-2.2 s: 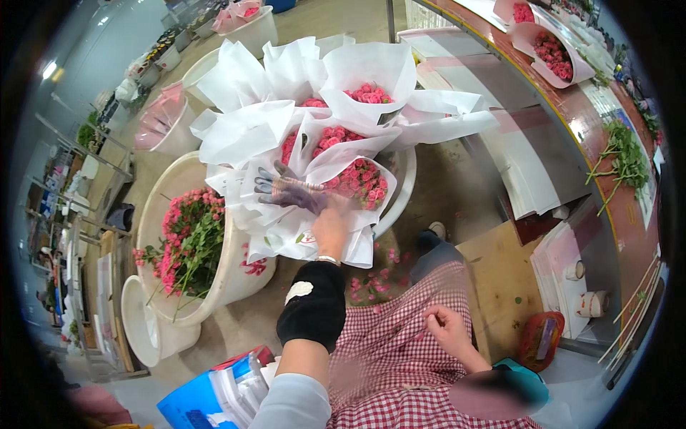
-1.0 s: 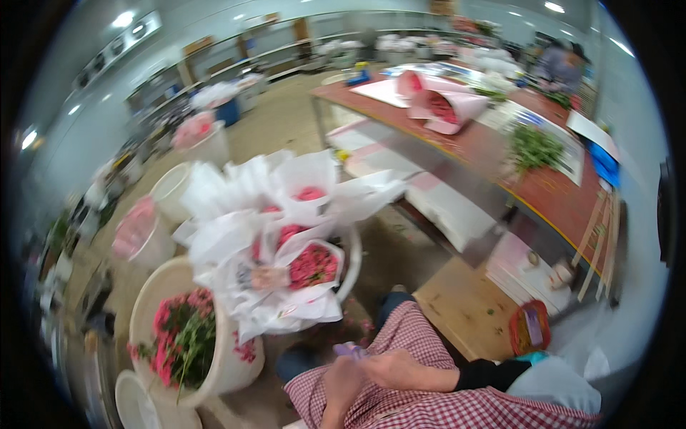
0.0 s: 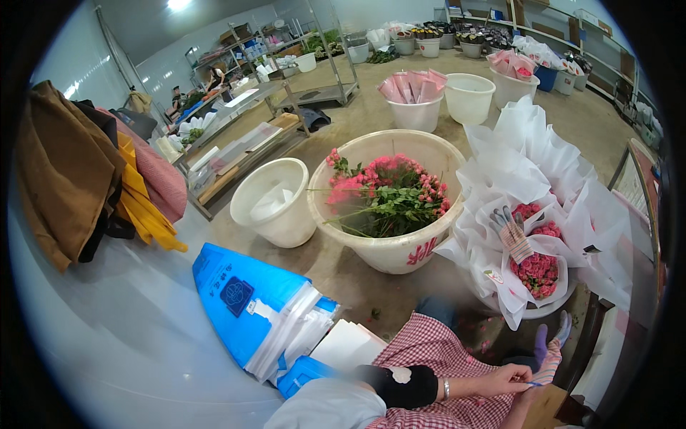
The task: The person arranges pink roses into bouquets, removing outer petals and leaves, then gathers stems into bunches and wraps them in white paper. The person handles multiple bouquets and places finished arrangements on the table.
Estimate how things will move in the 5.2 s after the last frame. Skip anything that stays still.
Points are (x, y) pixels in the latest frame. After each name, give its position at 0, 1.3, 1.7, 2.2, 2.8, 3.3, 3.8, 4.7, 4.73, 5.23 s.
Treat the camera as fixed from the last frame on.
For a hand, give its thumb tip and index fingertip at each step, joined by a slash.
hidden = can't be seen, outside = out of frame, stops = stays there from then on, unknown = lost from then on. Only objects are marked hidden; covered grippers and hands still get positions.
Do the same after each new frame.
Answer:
bunch of pink roses: (536, 275) (536, 275) (536, 275) (536, 275) (536, 275) (526, 262) (476, 232) (488, 323) (486, 319) (484, 346)
white wrapping paper: (534, 295) (534, 295) (534, 295) (534, 295) (534, 295) (514, 272) (460, 209) (468, 266) (467, 264) (412, 283)
left hand: (526, 389)/(526, 386) (516, 252)/(512, 248) (491, 349)/(482, 350) (482, 332)/(490, 336) (494, 298)/(501, 291) (529, 295)/(522, 287) (404, 118)/(415, 105) (447, 273)/(442, 256) (458, 301)/(453, 284) (383, 231)/(378, 230)
right hand: (548, 358)/(551, 344) (520, 342)/(516, 340) (489, 361)/(491, 357) (461, 371)/(463, 368) (438, 381)/(439, 381) (505, 390)/(507, 381) (532, 354)/(562, 332) (509, 380)/(514, 373) (508, 379)/(514, 371) (521, 408)/(529, 402)

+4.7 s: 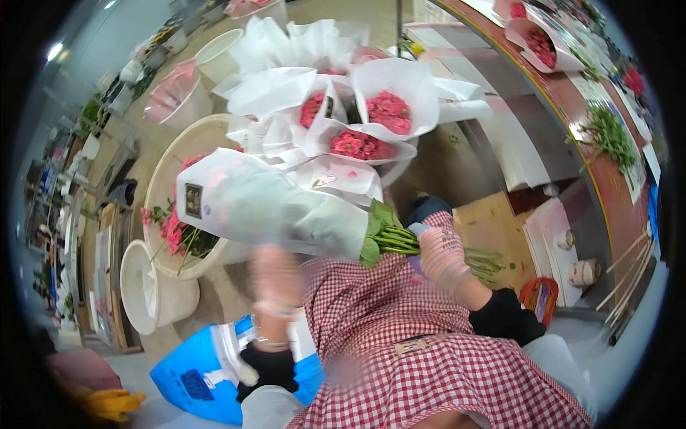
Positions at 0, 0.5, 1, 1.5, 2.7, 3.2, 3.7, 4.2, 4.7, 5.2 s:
bunch of pink roses: (338, 227) (367, 245) (373, 153) (391, 158) (461, 149) (377, 153) (192, 76) (308, 190) (310, 203) (324, 201)
white wrapping paper: (270, 207) (268, 252) (186, 266) (146, 268) (154, 291) (167, 303) stops
left hand: (289, 243)/(274, 233) (206, 240)/(205, 241) (97, 225)/(102, 224) (67, 270)/(62, 276) (182, 310)/(179, 307) (173, 288)/(167, 288) (316, 165)/(308, 139) (309, 256)/(299, 245) (291, 234)/(273, 225) (312, 249)/(310, 242)
right hand: (418, 249)/(417, 238) (463, 256)/(466, 245) (464, 246)/(465, 239) (446, 232)/(448, 229) (470, 223)/(472, 222) (448, 219)/(451, 216) (337, 216)/(344, 187) (351, 291)/(347, 283) (362, 273)/(357, 271) (342, 256)/(339, 243)

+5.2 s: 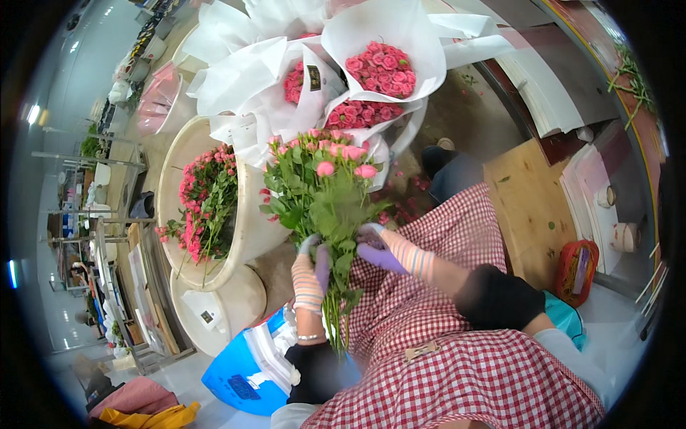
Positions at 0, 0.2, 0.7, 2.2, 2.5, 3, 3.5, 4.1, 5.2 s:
pink rose stem: (339, 214) (356, 221) (380, 300) (347, 229) (191, 181) hidden hidden hidden hidden
pink rose stem: hidden hidden hidden hidden hidden (269, 204) (361, 306) (370, 294) hidden
left hand: (323, 249)/(320, 239) (368, 261)/(360, 251) (358, 313)/(364, 290) (312, 286)/(302, 259) (194, 219)/(187, 215) (279, 265)/(282, 257) (356, 331)/(361, 320) (360, 326)/(365, 314) (336, 235)/(323, 225)
right hand: (358, 251)/(353, 235) (359, 222)/(354, 218) (377, 319)/(353, 304) (404, 253)/(390, 243) (401, 264)/(390, 258) (390, 273)/(381, 267) (397, 308)/(369, 295) (391, 305)/(372, 292) (391, 290)/(379, 277)

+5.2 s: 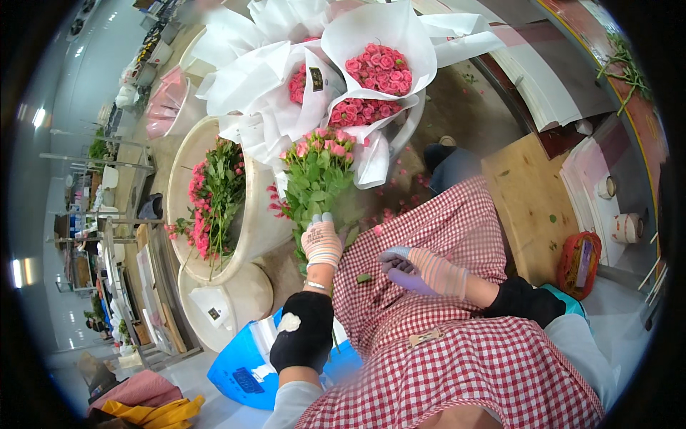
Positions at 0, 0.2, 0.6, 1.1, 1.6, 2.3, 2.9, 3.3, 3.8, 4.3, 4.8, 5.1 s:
pink rose stem: (319, 182) (320, 185) (291, 214) (286, 236) (345, 280) (379, 291) (366, 308) (375, 297) (379, 289) (372, 261) (353, 261) (354, 272)
left hand: (340, 228)/(326, 218) (324, 224)/(315, 214) (287, 244)/(284, 235) (299, 282)/(301, 265) (353, 315)/(359, 303) (379, 326)/(378, 303) (373, 323)/(370, 297) (374, 314)/(369, 297) (376, 315)/(372, 291) (372, 289)/(368, 271) (350, 280)/(354, 267) (343, 287)/(359, 278)
right hand: (390, 276)/(379, 264) (388, 268)/(380, 263) (381, 263)/(372, 252) (375, 268)/(364, 248) (377, 302)/(356, 265) (391, 301)/(369, 269) (401, 305)/(375, 280) (408, 291)/(382, 269) (398, 277)/(378, 252) (385, 275)/(368, 241) (382, 287)/(369, 262) (382, 292)/(365, 271)

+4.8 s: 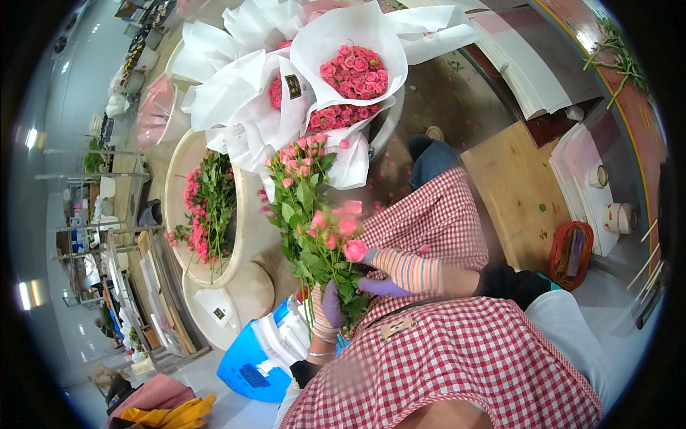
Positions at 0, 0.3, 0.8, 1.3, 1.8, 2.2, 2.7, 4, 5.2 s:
pink rose stem: (337, 263) (338, 273) (332, 274) (182, 214) hidden hidden hidden hidden hidden
pink rose stem: hidden hidden hidden hidden hidden (281, 220) (343, 262) (351, 276) (361, 281)
left hand: (336, 280)/(340, 267) (330, 286)/(346, 276) (320, 291)/(345, 277) (147, 225)/(140, 221) (321, 221)/(310, 213) (280, 246)/(274, 241) (336, 291)/(347, 281) (349, 294)/(356, 281) (353, 260)/(346, 256)
right hand: (362, 288)/(350, 264) (361, 293)/(345, 274) (358, 294)/(339, 277) (371, 276)/(356, 260) (400, 257)/(389, 249) (384, 251)/(376, 244) (361, 270)/(343, 238) (358, 271)/(348, 244) (358, 264)/(356, 255)

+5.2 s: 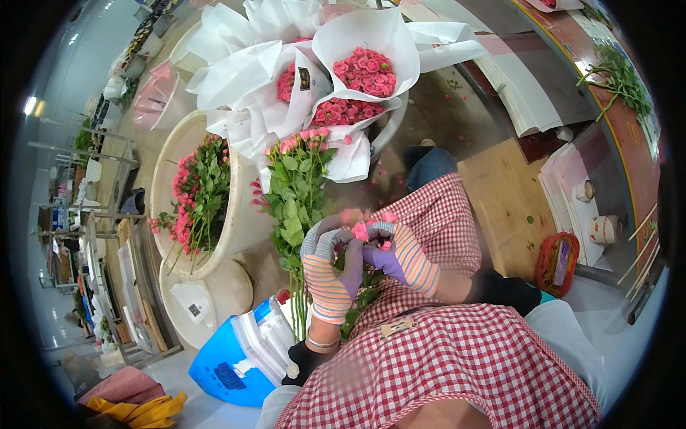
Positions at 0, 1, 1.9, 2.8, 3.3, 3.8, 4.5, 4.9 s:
pink rose stem: (362, 268) (358, 282) (361, 287) (371, 277) (379, 262) (370, 272) (365, 275) (365, 274)
left hand: (357, 244)/(351, 239) (345, 251)/(347, 242) (354, 269)/(353, 257) (365, 248)/(353, 222) (378, 251)/(363, 224) (372, 263)/(370, 231) (359, 259)/(354, 247) (350, 250)/(348, 245)
right hand: (359, 252)/(357, 243) (362, 272)/(357, 255) (364, 274)/(359, 258) (403, 252)/(390, 238) (399, 242)/(382, 210) (377, 268)/(360, 250) (369, 268)/(358, 253) (371, 266)/(360, 254)

